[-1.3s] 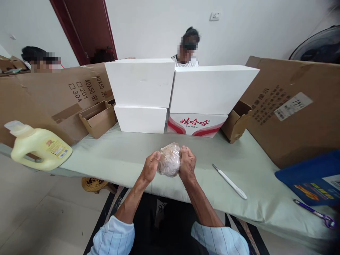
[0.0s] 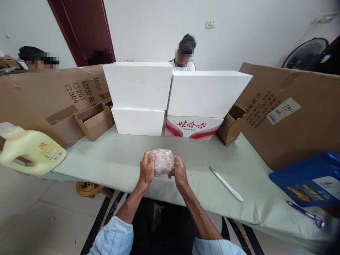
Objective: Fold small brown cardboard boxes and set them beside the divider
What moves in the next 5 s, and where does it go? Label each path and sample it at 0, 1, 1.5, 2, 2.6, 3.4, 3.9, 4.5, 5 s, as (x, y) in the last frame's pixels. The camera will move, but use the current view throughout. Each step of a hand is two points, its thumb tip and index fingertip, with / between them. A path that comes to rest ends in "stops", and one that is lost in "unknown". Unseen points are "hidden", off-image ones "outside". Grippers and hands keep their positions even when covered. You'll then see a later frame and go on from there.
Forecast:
crumpled ball of clear tape: (163, 161) (168, 144) (170, 137) stops
small brown cardboard box: (95, 121) (95, 121) (95, 121) (112, 140) (145, 174) (158, 162) (150, 192) (144, 173) (141, 175)
left hand: (154, 152)/(156, 153) (126, 154)/(124, 145) (95, 121)/(88, 122) unknown

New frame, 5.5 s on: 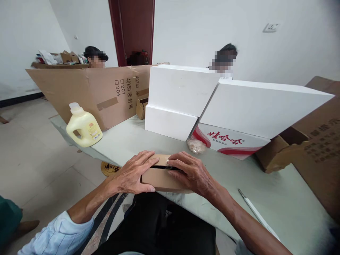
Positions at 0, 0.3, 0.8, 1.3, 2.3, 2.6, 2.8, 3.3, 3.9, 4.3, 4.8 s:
small brown cardboard box: (166, 174) (170, 173) (168, 174) (168, 175) (175, 174) (176, 178) (176, 178) (168, 178) stops
short strip of clear tape: (173, 164) (173, 164) (173, 165) (172, 165) (240, 152) (264, 156) (273, 164) (248, 159) (229, 145) (221, 149) (216, 151)
left hand: (152, 189)/(161, 158) (153, 188)/(160, 154) (154, 192)/(160, 151) (154, 190)/(162, 157) (157, 189)/(172, 160) (155, 188)/(176, 160) (157, 193)/(174, 160) (180, 157)/(184, 149) (209, 153)/(205, 153) (198, 152)/(198, 157) (197, 152)/(190, 154)
right hand: (170, 170)/(166, 165) (182, 166)/(175, 161) (174, 163)/(173, 162) (173, 166)/(172, 166) (214, 145)/(205, 152) (231, 150)/(220, 157) (235, 156)/(221, 164) (231, 155)/(220, 162) (216, 147)/(209, 153) (210, 158)/(206, 155) (216, 156)/(202, 158)

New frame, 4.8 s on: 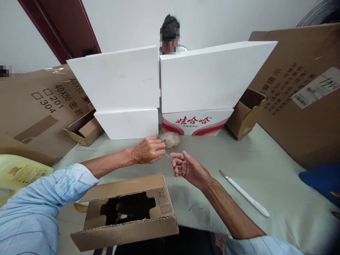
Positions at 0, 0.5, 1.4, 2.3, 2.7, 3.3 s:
short strip of clear tape: (168, 155) (169, 157) (171, 137) hidden hidden hidden
left hand: (163, 152)/(158, 156) (164, 152)/(155, 156) (166, 141)/(163, 145) (169, 149)/(165, 147) (167, 147)/(165, 148) (118, 151)/(125, 151)
right hand: (182, 151)/(170, 155) (173, 160)/(176, 166) (174, 138)/(178, 142) (171, 138)/(177, 140) (171, 139)/(176, 141) (180, 147)/(177, 148)

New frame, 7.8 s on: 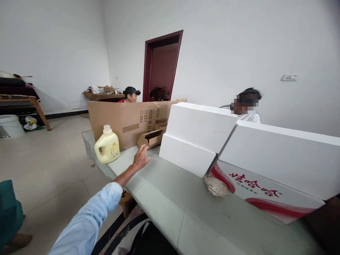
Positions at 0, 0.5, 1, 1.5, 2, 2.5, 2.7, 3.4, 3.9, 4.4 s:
small brown cardboard box with a torn flap: (152, 139) (152, 140) (152, 170) (192, 228) (204, 236) (200, 252) outside (192, 225) stops
short strip of clear tape: hidden hidden hidden hidden hidden outside outside outside (197, 244) (197, 209)
left hand: (149, 158)/(149, 148) (150, 145)/(148, 141) (136, 171)/(132, 176) (159, 213)/(170, 201) (150, 222)/(172, 212) (164, 238)/(179, 209) (169, 233)/(177, 207) (176, 206)/(182, 192) (170, 228)/(188, 197) (173, 231)/(189, 201)

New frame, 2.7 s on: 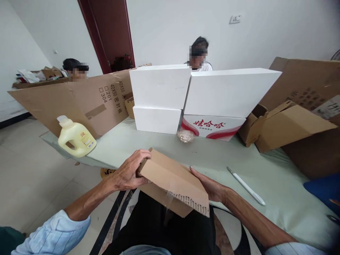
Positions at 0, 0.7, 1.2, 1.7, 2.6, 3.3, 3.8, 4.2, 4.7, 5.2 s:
small brown cardboard box with a torn flap: (173, 183) (167, 165) (168, 165) (168, 164) (170, 165) (175, 168) (175, 165) (174, 164) stops
short strip of clear tape: (169, 199) (169, 199) (168, 173) (166, 153) (167, 152) (188, 133) (192, 130) (187, 135) hidden hidden
left hand: (151, 178)/(153, 159) (155, 159)/(158, 148) (155, 175)/(162, 149) (157, 176)/(164, 151) (157, 177)/(164, 149) (158, 185)/(166, 156) (158, 179)/(167, 153) stops
right hand: (189, 167)/(179, 181) (180, 160)/(174, 150) (170, 154)/(168, 154) (169, 156)/(168, 155) (173, 152)/(172, 156) (192, 135)/(191, 139) (197, 129)/(196, 131) (190, 137)/(189, 139) (185, 142)/(187, 139) (183, 139)/(187, 142)

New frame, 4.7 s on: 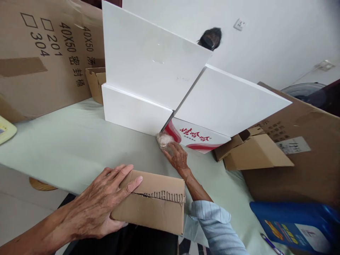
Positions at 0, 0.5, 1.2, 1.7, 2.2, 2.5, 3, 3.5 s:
crumpled ball of clear tape: (165, 140) (165, 140) (171, 148) (171, 148) (171, 148) (171, 148) (171, 148) hidden
small brown cardboard box with a torn flap: (150, 201) (150, 200) (146, 209) (139, 228) (140, 212) (155, 213) (154, 196) (197, 201)
left hand: (122, 209)/(142, 178) (123, 210)/(143, 177) (113, 227)/(132, 186) (104, 206)/(127, 189) (87, 214)/(119, 196) (95, 230)/(111, 192) (124, 185)/(102, 159) (131, 170)/(124, 144)
right hand: (165, 148)/(167, 145) (163, 144)/(167, 147) (178, 226)/(178, 219) outside (161, 243)/(158, 230) (178, 239)/(192, 222) (180, 223)/(180, 213) outside

